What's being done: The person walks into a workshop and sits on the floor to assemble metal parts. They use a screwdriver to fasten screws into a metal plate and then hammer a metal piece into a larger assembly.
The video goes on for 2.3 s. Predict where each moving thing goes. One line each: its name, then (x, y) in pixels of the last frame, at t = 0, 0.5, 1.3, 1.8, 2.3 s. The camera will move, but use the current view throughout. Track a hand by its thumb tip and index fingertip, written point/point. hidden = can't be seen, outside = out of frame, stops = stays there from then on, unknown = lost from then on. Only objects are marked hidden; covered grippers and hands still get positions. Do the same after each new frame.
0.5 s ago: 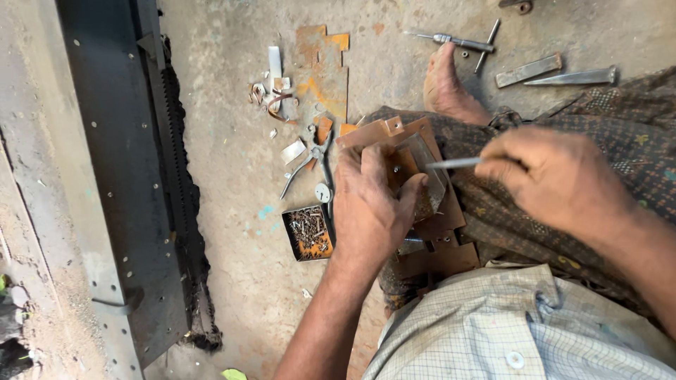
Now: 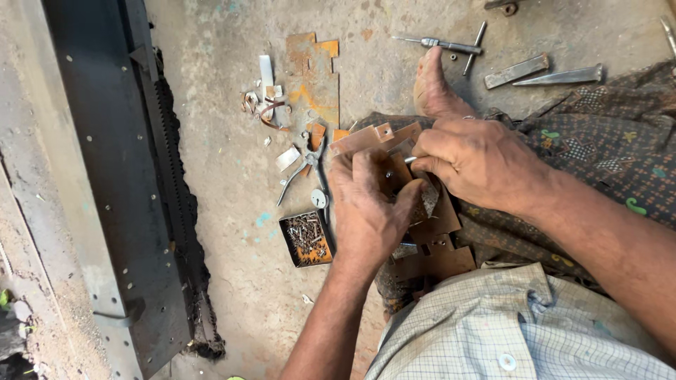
rusty metal strip with holes: (399, 190) (390, 192) (421, 216) (377, 207) (451, 188)
thin pointed steel tool: (414, 159) (404, 163) (390, 167) (429, 159) (530, 180)
left hand: (418, 186)/(379, 155) (392, 175)/(376, 157) (413, 173)/(404, 185) (331, 183)/(340, 187) (400, 168)/(414, 170)
right hand: (414, 167)/(432, 159) (436, 159)/(424, 157) (419, 167)/(419, 165) (455, 173)/(458, 171) (503, 208)/(490, 192)

